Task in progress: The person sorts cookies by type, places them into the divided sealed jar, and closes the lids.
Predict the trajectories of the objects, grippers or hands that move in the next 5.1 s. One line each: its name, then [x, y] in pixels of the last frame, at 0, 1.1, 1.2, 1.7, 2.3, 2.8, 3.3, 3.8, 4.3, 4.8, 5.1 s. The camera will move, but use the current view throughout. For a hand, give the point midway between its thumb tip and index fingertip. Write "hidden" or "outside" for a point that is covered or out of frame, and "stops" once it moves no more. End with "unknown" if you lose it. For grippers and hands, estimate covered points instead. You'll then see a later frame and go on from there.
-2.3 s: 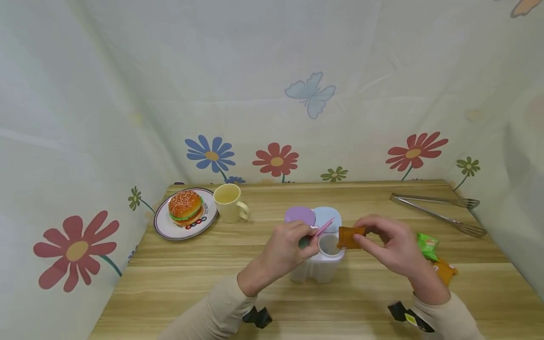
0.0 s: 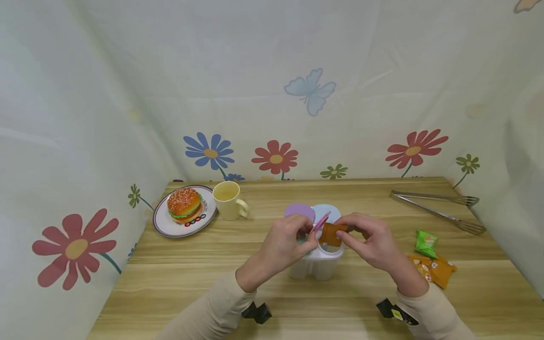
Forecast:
right hand: [329, 231] [325, 248] [325, 248] [328, 244] [344, 236] [356, 236] [365, 236] [375, 237] [390, 239] [397, 246] [400, 250]

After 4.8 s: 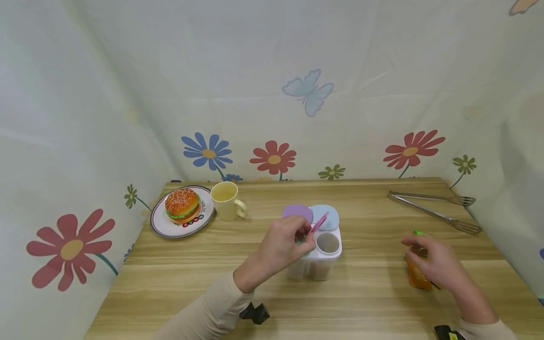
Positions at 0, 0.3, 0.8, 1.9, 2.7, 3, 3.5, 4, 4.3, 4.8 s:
orange printed cookie packet: [417, 274] [417, 274] [417, 274] [416, 272] [414, 275] [411, 273] [409, 268] [407, 261] [403, 256] [396, 250]
right hand: [395, 246] [398, 250] [403, 255] [401, 264] [400, 264] [398, 261] [396, 256] [392, 249] [389, 243] [382, 238]

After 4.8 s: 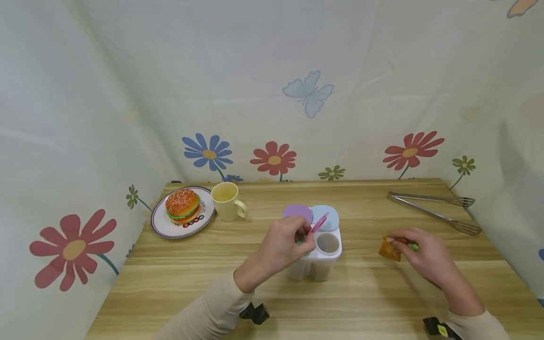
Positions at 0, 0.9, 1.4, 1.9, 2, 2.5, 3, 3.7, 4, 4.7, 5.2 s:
orange printed cookie packet: [391, 248] [375, 242] [368, 239] [362, 236] [360, 236] [349, 233] [339, 235] [332, 235] [329, 235] [328, 238] [326, 242]
right hand: [381, 238] [370, 232] [364, 230] [358, 228] [357, 228] [346, 227] [336, 229] [329, 229] [326, 228] [325, 232] [323, 241]

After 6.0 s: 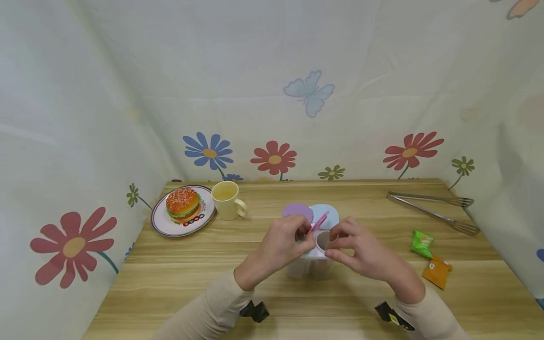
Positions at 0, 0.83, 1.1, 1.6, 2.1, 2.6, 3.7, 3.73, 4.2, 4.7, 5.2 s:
right hand: [321, 252] [334, 241] [342, 242] [360, 239] [376, 237] [387, 237] [409, 249] [410, 250] [416, 254] [422, 256] [426, 262]

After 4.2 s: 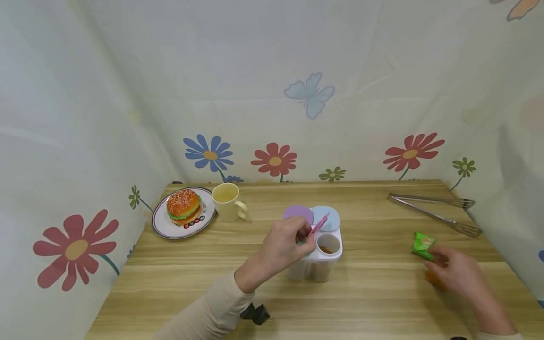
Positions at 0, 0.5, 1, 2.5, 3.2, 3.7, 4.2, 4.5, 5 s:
bright orange cookie packet with white logo: [436, 277] [438, 274] [437, 275] [433, 272] [426, 266] [422, 262] [416, 260] [412, 254] [402, 246]
right hand: [417, 255] [423, 258] [427, 264] [429, 261] [421, 256] [417, 252] [412, 248] [407, 243] [396, 236]

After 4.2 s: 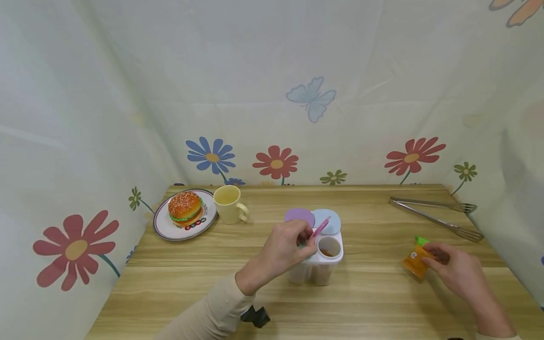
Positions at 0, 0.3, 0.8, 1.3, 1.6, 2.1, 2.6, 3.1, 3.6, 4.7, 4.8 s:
bright orange cookie packet with white logo: [417, 263] [414, 257] [403, 249] [391, 245] [386, 243] [377, 240] [372, 237] [367, 238] [359, 236] [339, 237] [336, 237]
right hand: [413, 252] [408, 247] [398, 239] [387, 236] [381, 234] [374, 233] [369, 230] [364, 229] [356, 229] [337, 230] [335, 230]

